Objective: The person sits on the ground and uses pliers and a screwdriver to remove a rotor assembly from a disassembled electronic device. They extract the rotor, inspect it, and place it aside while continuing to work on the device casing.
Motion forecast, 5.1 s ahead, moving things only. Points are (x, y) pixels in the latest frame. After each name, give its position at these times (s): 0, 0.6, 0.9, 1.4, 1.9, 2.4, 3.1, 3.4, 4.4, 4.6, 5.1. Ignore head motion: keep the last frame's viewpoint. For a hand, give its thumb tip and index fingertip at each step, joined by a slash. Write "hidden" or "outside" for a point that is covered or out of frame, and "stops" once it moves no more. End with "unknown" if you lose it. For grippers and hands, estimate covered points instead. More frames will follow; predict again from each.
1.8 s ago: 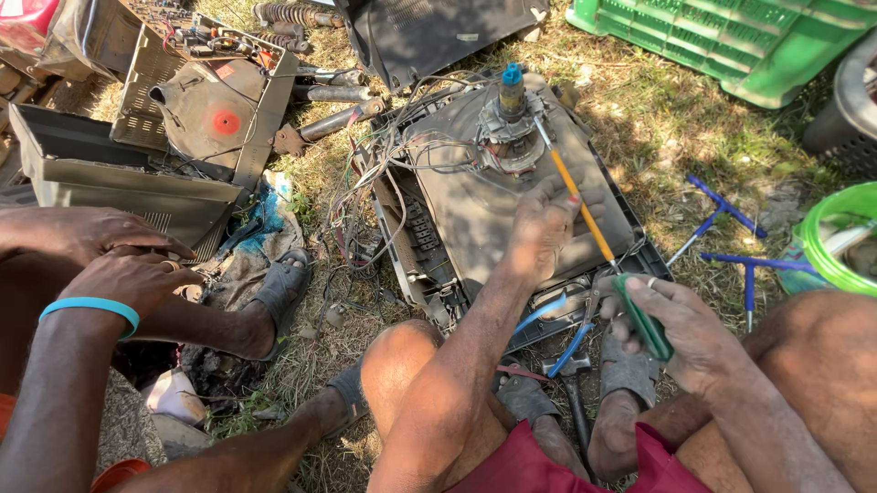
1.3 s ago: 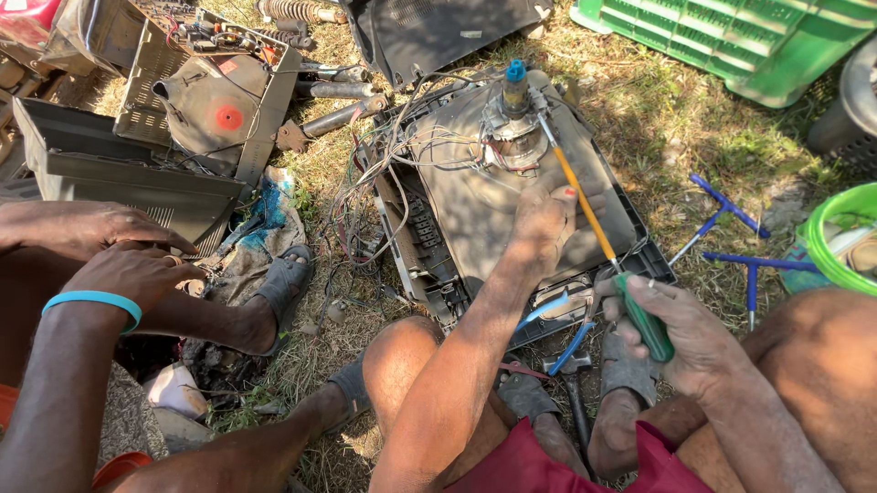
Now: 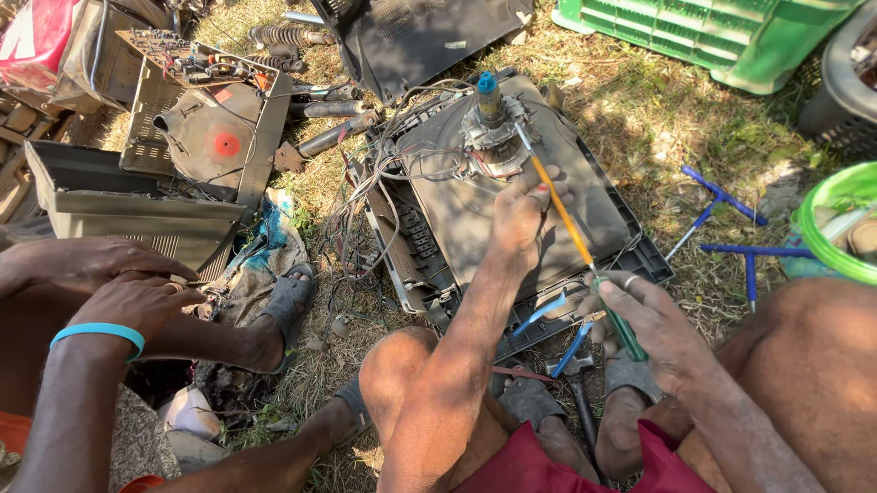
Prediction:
screwdriver with green handle and orange shaft: (578, 241) (583, 239) (594, 227) (593, 220) (628, 217) (619, 160) (505, 57) (522, 49) (536, 38) stops
left hand: (545, 184)/(555, 173) (545, 172)/(555, 172) (566, 173)/(568, 195) (557, 164)/(573, 168) (501, 136)/(468, 103) (498, 133)/(490, 94) (498, 138)/(493, 95) (504, 137)/(496, 103) (505, 133)/(493, 104) (507, 130)/(493, 99) (510, 134)/(499, 104)
right hand: (607, 289)/(593, 285) (633, 286)/(599, 299) (623, 285)/(641, 280) (618, 287)/(627, 263) (622, 298)/(636, 288) (582, 232)/(597, 231) (524, 131)/(530, 113) (523, 123)/(534, 112) (519, 124)/(534, 94) (526, 125)/(543, 94) (520, 125)/(528, 98)

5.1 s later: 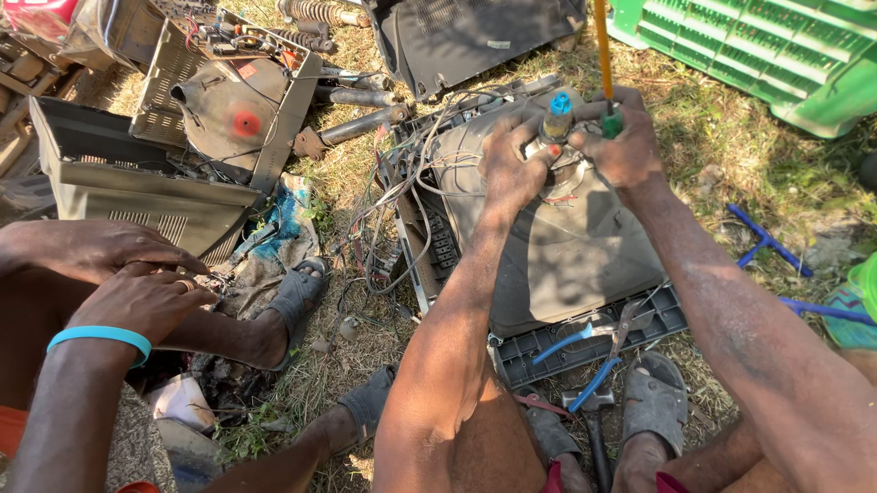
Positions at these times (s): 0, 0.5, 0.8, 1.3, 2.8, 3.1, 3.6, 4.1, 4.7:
screwdriver with green handle and orange shaft: (604, 52) (613, 56) (617, 61) (612, 244) (592, 248) (601, 228) (598, 61) (552, 39) (630, 18)
small plastic clamp ring: (555, 136) (555, 138) (556, 137) (556, 129) (555, 134) (555, 130) (558, 128) (563, 123) (698, 98)
left hand: (555, 150)/(547, 117) (554, 157)/(552, 123) (555, 152)/(546, 116) (553, 145)/(539, 112) (550, 148)/(538, 114) (547, 145)/(539, 107) (551, 138)/(543, 102) (560, 136)/(543, 98) (653, 135)/(647, 66)
right hand: (568, 143)/(580, 115) (569, 149)/(577, 111) (580, 147)/(598, 118) (613, 297)/(612, 295) (582, 296)/(598, 292) (600, 277)/(613, 271) (580, 148)/(596, 112) (575, 128)/(575, 101) (647, 135)/(671, 89)

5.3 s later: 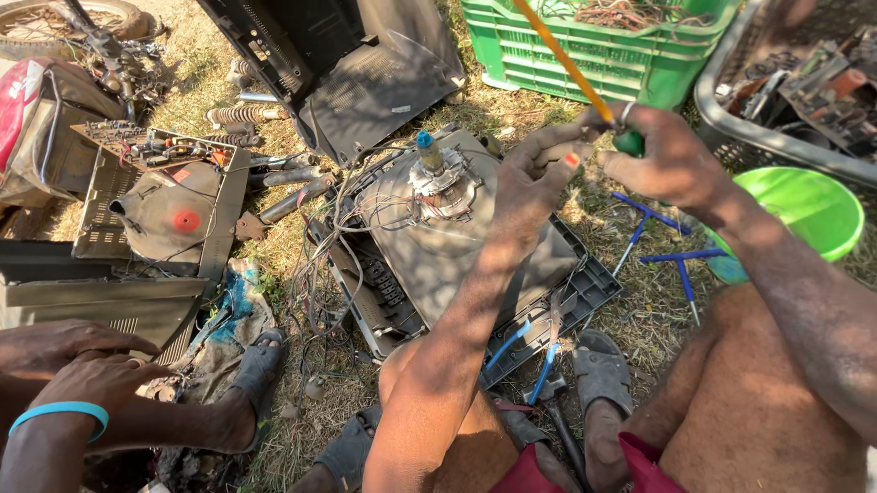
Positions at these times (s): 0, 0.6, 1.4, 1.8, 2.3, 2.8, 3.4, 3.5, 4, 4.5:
screwdriver with green handle and orange shaft: (571, 68) outside (499, 161) (519, 145) (506, 171) (518, 220) (523, 181) (511, 156) (486, 192) (500, 206)
left hand: (574, 161)/(575, 133) (722, 184)/(730, 130) (452, 193)/(395, 149) (462, 190)/(430, 164) (451, 194)/(423, 155) (435, 209)/(404, 169) (411, 196)/(387, 170) (394, 190)/(374, 169) (359, 186)/(352, 172) (391, 174)/(383, 161)
right hand: (597, 160)/(587, 116) outside (500, 192)/(498, 191) (516, 176)/(512, 177) (517, 206)/(516, 220) (514, 249)/(521, 247) (537, 233)/(538, 226) (529, 241)/(526, 233) (497, 256)/(503, 250) (516, 230)/(517, 219)

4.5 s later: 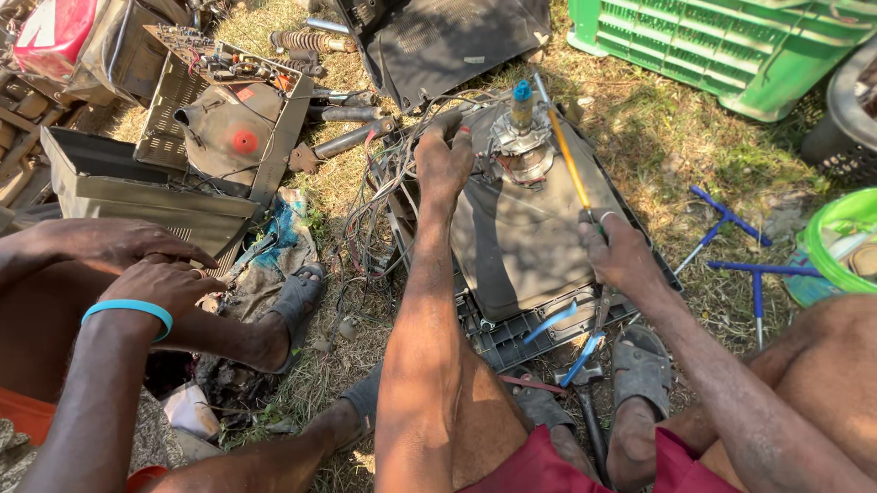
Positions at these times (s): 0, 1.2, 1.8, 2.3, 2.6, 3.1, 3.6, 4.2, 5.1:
screwdriver with green handle and orange shaft: (577, 182) (626, 175) (620, 230) (607, 207) (592, 218) (549, 241) (593, 233) (602, 258) (635, 263)
copper-wound rotor assembly (deflection yoke): (522, 148) (525, 148) (522, 146) (524, 124) (460, 9) (470, 149) (561, 239) (557, 265) (579, 250)
left hand: (462, 129)/(455, 114) (547, 142)/(513, 113) (544, 142)/(505, 109) (551, 116)/(512, 82) (477, 17)/outside (401, 140)/(446, 112) (509, 230)/(536, 207) (534, 248)/(542, 243) (543, 241)/(568, 227)
right hand: (590, 210)/(591, 199) (600, 263)/(590, 255) (593, 279)/(581, 275) (590, 275)/(579, 269) (594, 290)/(584, 283) (585, 266)/(577, 263) (647, 255)/(632, 227) (621, 276)/(615, 266) (632, 298)/(630, 293)

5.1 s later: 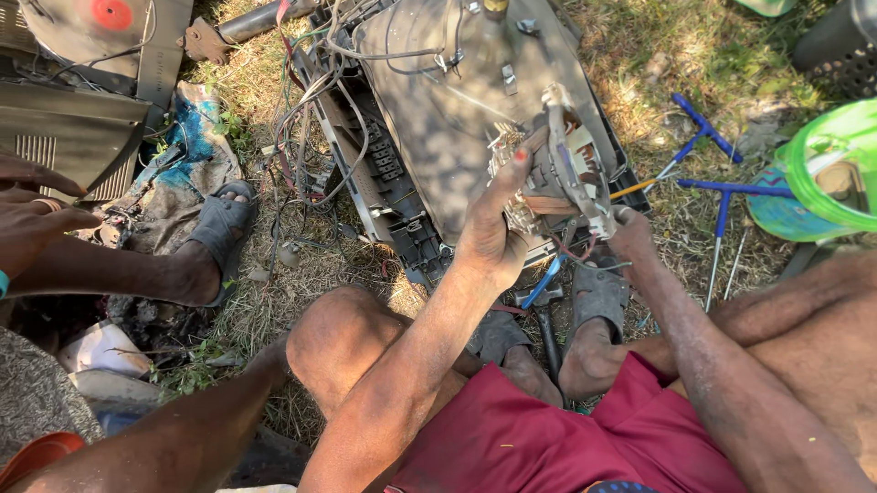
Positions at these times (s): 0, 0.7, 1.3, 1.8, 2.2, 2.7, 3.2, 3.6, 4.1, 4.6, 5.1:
copper-wound rotor assembly (deflection yoke): (555, 171) (544, 181) (546, 181) (561, 168) (545, 158) (535, 140) (537, 137) (531, 133) (527, 136) (580, 148) (569, 142)
blue-handled metal snips: (552, 268) (550, 269) (563, 254) (566, 258) (647, 302) (630, 308) (659, 293) (667, 308) (690, 364) (590, 338) (593, 317)
left hand: (515, 160)/(543, 141) (511, 163)/(542, 137) (520, 171)/(533, 148) (524, 167)/(524, 139) (503, 140)/(522, 128) (521, 144)/(506, 112) (535, 171)/(486, 114) (532, 171)/(471, 118) (460, 142)/(503, 92) (480, 154)/(540, 138) (487, 159)/(536, 132)
right hand: (594, 217)/(592, 211) (552, 285)/(561, 281) (567, 253)/(568, 258) (561, 244)/(570, 251) (614, 326)/(607, 299) (596, 321)/(589, 316) (591, 305)/(595, 322) (563, 301)/(587, 328) (563, 333)/(554, 341) (566, 364)/(549, 343) (573, 355)/(563, 338)

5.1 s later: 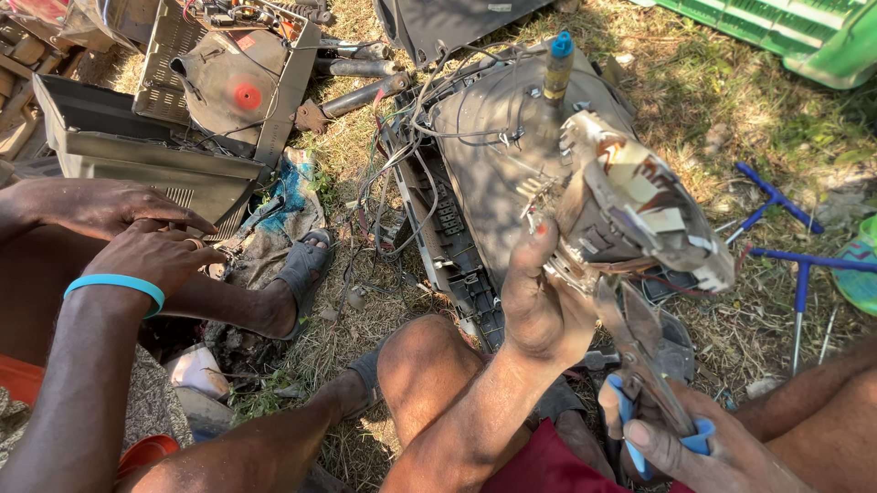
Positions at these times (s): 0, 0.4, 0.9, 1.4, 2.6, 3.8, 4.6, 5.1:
copper-wound rotor assembly (deflection yoke): (623, 208) (604, 209) (601, 203) (611, 211) (649, 217) (605, 214) (573, 262) (549, 270)
blue-handled metal snips: (644, 373) (649, 367) (669, 353) (667, 362) (679, 388) (667, 402) (657, 411) (668, 387)
left hand: (545, 221)/(592, 198) (573, 246)/(527, 185) (585, 243)/(536, 182) (605, 257)/(551, 201) (641, 272)/(588, 214) (543, 231)/(548, 193) (479, 241)/(532, 203) (444, 227)/(506, 181)
right hand: (634, 425)/(622, 405) (641, 423)/(627, 402) (656, 404)/(645, 387) (655, 407)/(645, 394) (707, 445)/(654, 466) (693, 470)/(624, 431) (671, 443)/(626, 419) (679, 431)/(634, 426)

